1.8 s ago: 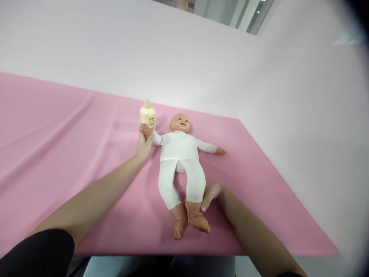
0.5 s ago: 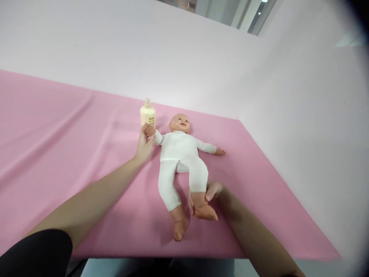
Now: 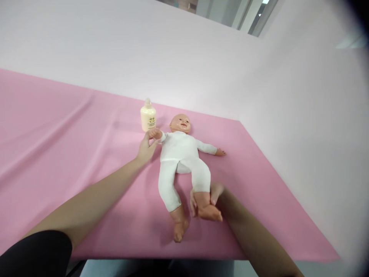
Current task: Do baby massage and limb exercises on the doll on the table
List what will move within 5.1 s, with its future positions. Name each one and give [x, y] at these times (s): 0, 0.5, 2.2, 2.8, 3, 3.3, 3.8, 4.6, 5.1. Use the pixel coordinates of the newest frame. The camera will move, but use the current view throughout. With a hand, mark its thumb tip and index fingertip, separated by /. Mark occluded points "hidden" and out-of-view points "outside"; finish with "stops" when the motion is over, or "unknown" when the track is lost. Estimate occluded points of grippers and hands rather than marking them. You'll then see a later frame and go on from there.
left hand: [159, 139]/[156, 130] [170, 152]/[176, 147] [168, 148]/[168, 139] [169, 149]/[171, 140] [162, 140]/[159, 132] [146, 131]/[145, 130] [163, 143]/[163, 133] [164, 143]/[165, 133] [137, 132]/[140, 130]
right hand: [215, 203]/[197, 207] [199, 163]/[195, 171] unknown

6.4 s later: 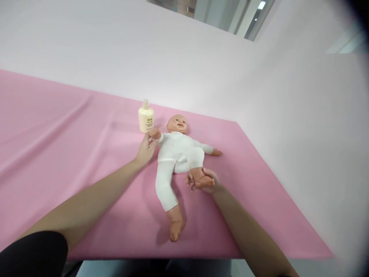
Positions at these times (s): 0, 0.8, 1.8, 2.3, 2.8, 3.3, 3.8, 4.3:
left hand: [158, 140]/[156, 130] [140, 131]/[139, 130] [161, 142]/[159, 133] [141, 132]/[140, 133] [162, 142]/[159, 132] [169, 153]/[175, 149] [143, 131]/[140, 130] [143, 131]/[141, 130]

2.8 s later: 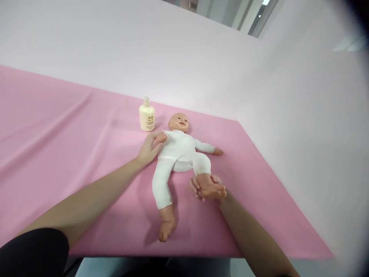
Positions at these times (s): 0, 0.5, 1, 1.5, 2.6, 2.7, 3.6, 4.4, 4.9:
left hand: [161, 140]/[159, 130] [168, 152]/[174, 148] [142, 129]/[140, 127] [142, 129]/[140, 128] [155, 137]/[153, 128] [154, 135]/[150, 127] [158, 139]/[157, 130] [158, 140]/[157, 131] [139, 130]/[138, 131]
right hand: [216, 183]/[200, 192] [195, 160]/[190, 170] [196, 205]/[184, 206] unknown

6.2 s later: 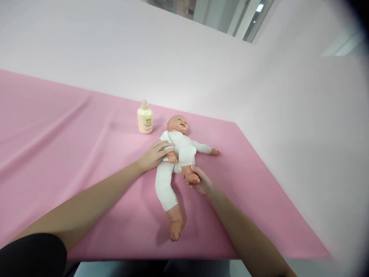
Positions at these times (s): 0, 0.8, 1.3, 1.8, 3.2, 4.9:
left hand: [167, 154]/[174, 150] [139, 133]/[138, 132] [156, 139]/[154, 130] [168, 154]/[175, 150] [140, 132]/[139, 133] [138, 133]/[136, 133]

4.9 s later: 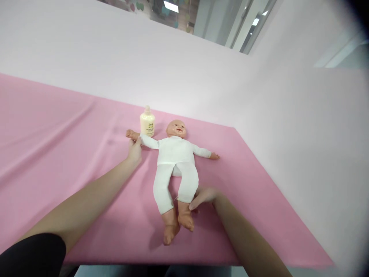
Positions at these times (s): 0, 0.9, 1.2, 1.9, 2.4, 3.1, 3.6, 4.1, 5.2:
right hand: [190, 211]/[185, 209] [192, 183]/[191, 196] [190, 186]/[194, 197] [206, 159]/[198, 158] [208, 151]/[201, 150] [212, 149]/[209, 148] [210, 149]/[215, 144] [207, 150]/[216, 146] [194, 153]/[201, 143]

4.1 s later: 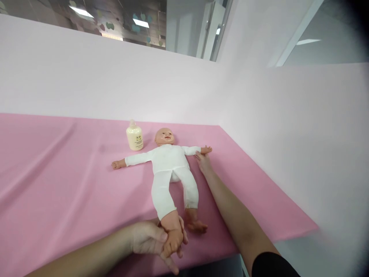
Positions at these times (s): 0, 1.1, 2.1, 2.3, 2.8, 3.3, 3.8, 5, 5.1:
left hand: [166, 242]/[185, 227] [150, 179]/[155, 197] [160, 198]/[168, 208] [159, 226]/[168, 224] [161, 236]/[168, 229] [147, 210]/[156, 219] [155, 179]/[160, 192] [164, 231]/[172, 225] [164, 231]/[172, 225]
right hand: [197, 152]/[205, 146] [185, 157]/[190, 147] [191, 153]/[197, 143] [200, 150]/[204, 144] [201, 151]/[206, 147] [192, 152]/[199, 143] [182, 160]/[182, 152] [202, 151]/[203, 148] [202, 151]/[204, 148]

